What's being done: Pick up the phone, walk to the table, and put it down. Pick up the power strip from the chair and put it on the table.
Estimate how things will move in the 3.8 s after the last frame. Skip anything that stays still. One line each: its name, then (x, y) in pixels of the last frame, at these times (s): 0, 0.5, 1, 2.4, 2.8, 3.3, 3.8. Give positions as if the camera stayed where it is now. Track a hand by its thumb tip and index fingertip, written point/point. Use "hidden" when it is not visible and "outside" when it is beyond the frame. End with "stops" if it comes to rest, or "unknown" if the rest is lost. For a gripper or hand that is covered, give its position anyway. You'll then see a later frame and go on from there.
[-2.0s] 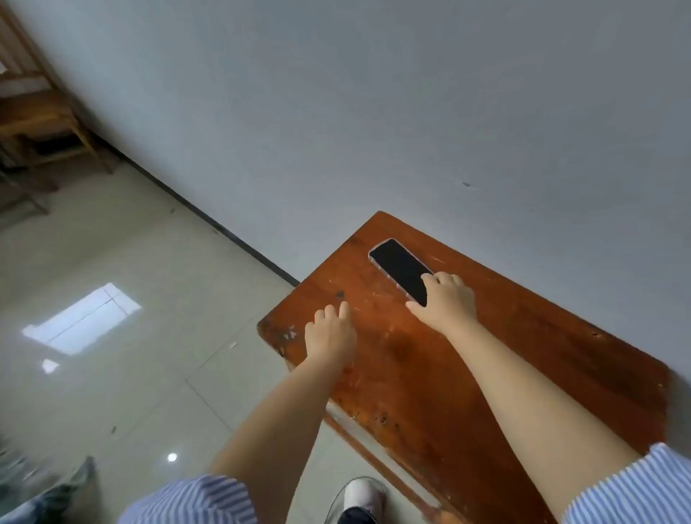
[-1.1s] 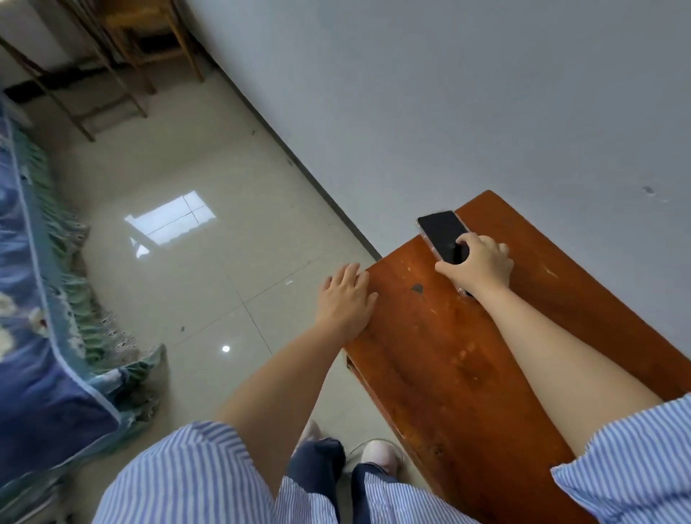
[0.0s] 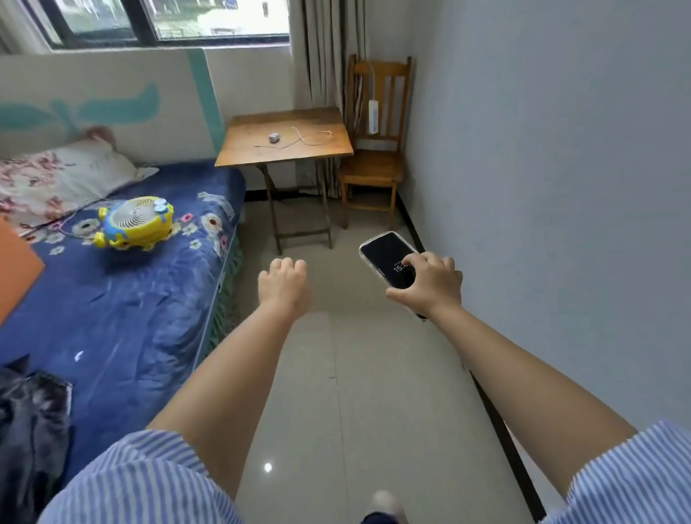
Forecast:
black smartphone in clear case: (397, 267) (357, 149) (339, 107) (251, 130) stops
left hand: (297, 286)/(296, 270) (287, 163)/(283, 159) (292, 122)/(289, 120) (240, 144)/(233, 142) (241, 150)/(234, 148) (253, 130)/(251, 132) (326, 105)/(325, 108)
right hand: (388, 288)/(401, 263) (351, 159)/(359, 146) (334, 111)/(340, 103) (249, 134)/(253, 131) (247, 140)/(252, 136) (274, 115)/(276, 118) (354, 94)/(356, 97)

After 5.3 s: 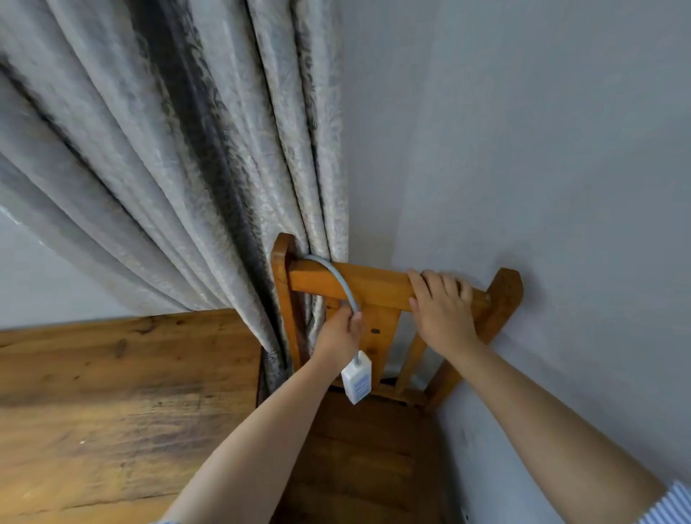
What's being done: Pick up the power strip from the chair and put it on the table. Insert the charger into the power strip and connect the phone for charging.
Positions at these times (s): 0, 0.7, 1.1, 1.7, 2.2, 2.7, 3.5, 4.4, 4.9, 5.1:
white power strip: (356, 377) (283, 355) outside outside outside outside (64, 459) outside stops
left hand: (357, 310)/(359, 325) (271, 244)/(272, 251) (136, 329)/(159, 353) outside outside (59, 454)/(67, 448) (125, 449)/(122, 418) outside outside outside
right hand: (418, 310)/(418, 280) (413, 306)/(410, 263) (330, 320)/(334, 282) outside (79, 442)/(70, 491) (134, 428)/(139, 413) (214, 406)/(210, 398) outside outside outside/(23, 492)

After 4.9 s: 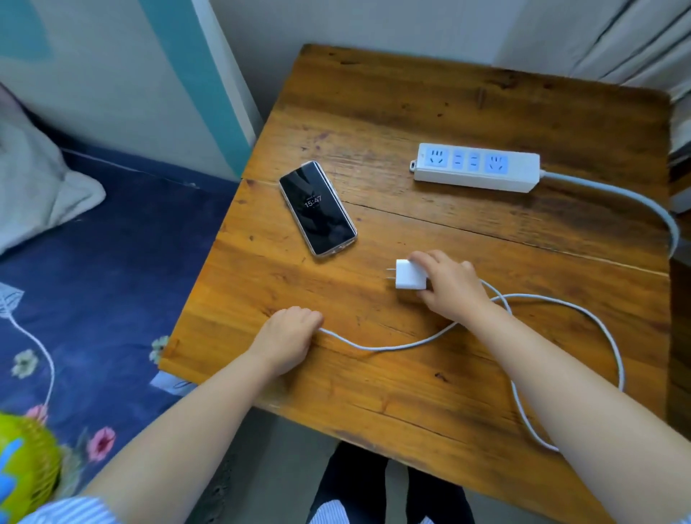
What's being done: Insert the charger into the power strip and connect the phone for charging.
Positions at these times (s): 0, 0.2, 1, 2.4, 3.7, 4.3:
black smartphone in clear case: (317, 208) (317, 208) (317, 208) (317, 208) (316, 214) (341, 212)
white charger with cable: (410, 274) (446, 226) (473, 170) (466, 169) (465, 159) (467, 157)
left hand: (311, 319)/(316, 321) (352, 269)/(351, 269) (388, 226)/(387, 220) (389, 231)/(390, 226) (346, 206)/(304, 221) (347, 187)/(349, 210)
right hand: (419, 287)/(410, 251) (447, 243)/(453, 205) (480, 165)/(472, 135) (460, 170)/(457, 158) (430, 242)/(412, 227) (398, 232)/(394, 236)

